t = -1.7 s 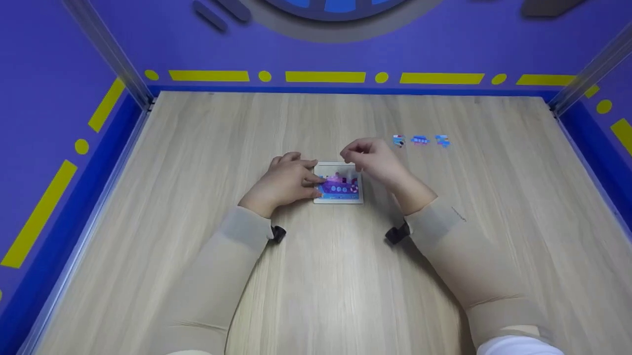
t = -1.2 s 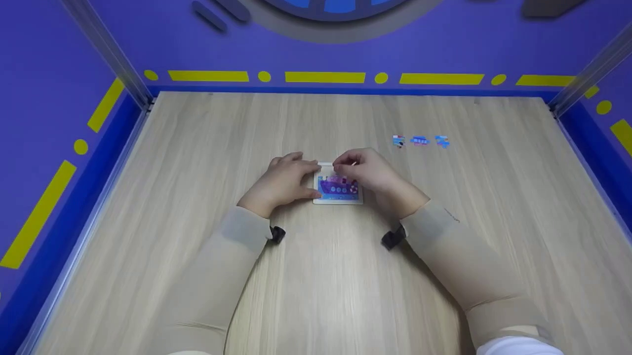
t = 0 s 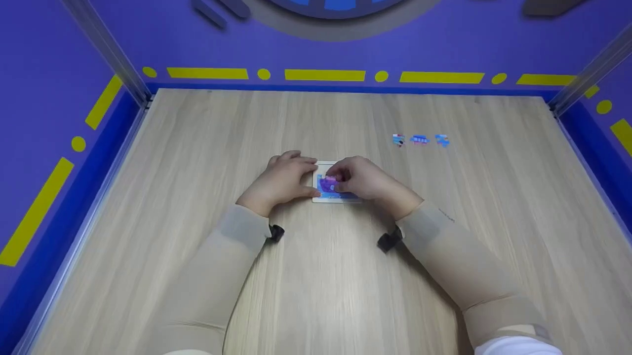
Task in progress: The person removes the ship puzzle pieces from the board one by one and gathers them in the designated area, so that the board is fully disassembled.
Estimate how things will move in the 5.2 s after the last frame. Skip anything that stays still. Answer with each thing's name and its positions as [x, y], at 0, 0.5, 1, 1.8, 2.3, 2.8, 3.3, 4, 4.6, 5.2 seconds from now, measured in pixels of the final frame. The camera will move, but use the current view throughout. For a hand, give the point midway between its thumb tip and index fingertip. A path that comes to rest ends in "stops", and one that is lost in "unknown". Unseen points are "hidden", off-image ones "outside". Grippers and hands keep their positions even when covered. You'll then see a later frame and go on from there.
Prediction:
purple ship bow puzzle piece: [326, 182] [325, 183] [326, 182] [325, 181] [325, 180] [343, 167] [377, 151] [403, 152] [401, 157] [401, 157]
right hand: [334, 186] [335, 187] [335, 184] [334, 182] [335, 180] [354, 168] [384, 154] [411, 152] [409, 158] [410, 160]

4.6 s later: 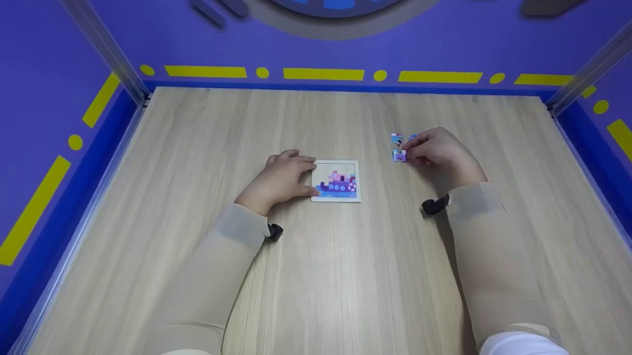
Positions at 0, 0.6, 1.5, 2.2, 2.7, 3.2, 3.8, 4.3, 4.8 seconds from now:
right hand: [408, 157] [409, 160] [400, 138] [361, 151] [344, 165] [335, 183] stops

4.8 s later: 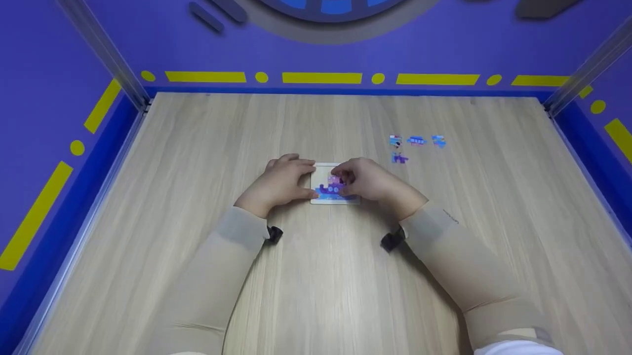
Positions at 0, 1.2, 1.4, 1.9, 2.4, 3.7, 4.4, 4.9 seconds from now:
pink pig puzzle piece: [335, 183] [334, 181] [335, 181] [334, 179] [337, 176] [381, 148] [412, 147] [418, 147]
right hand: [339, 186] [338, 185] [337, 184] [337, 181] [339, 176] [387, 146] [418, 146] [425, 147]

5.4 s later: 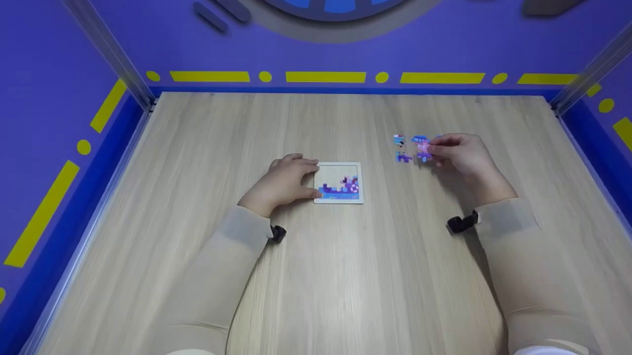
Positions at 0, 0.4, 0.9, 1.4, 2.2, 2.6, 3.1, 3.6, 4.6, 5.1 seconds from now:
right hand: [430, 150] [430, 153] [431, 156] [432, 156] [417, 145] [390, 142] [367, 154] [353, 172] [349, 186] [350, 188]

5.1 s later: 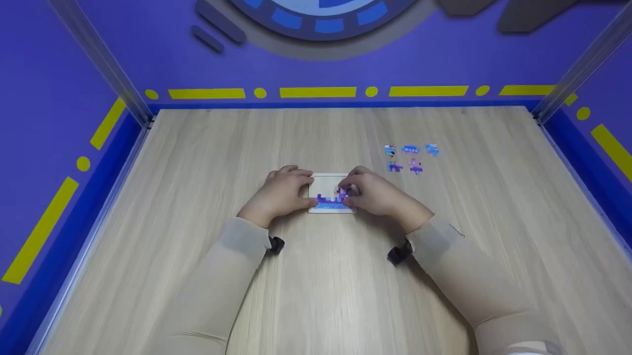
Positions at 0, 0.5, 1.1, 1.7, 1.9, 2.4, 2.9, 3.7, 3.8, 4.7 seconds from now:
pink and black ship funnel puzzle piece: [344, 192] [344, 191] [343, 190] [344, 187] [348, 186] [394, 164] [428, 159] [441, 162] [440, 164] [438, 167]
right hand: [344, 198] [345, 196] [346, 195] [349, 189] [352, 186] [397, 164] [433, 156] [444, 163] [443, 165] [441, 170]

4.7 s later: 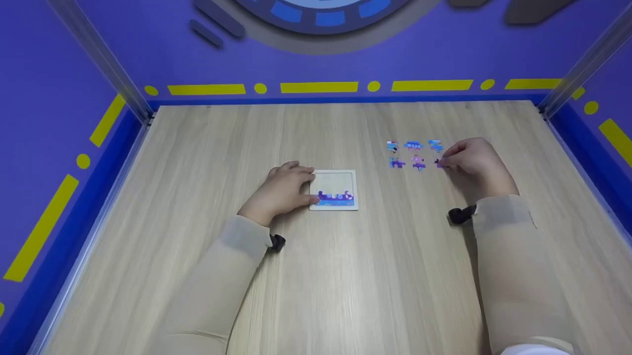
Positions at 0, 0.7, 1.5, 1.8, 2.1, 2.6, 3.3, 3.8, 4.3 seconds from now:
right hand: [444, 166] [419, 149] [356, 172] [337, 178] [327, 189] [329, 200] stops

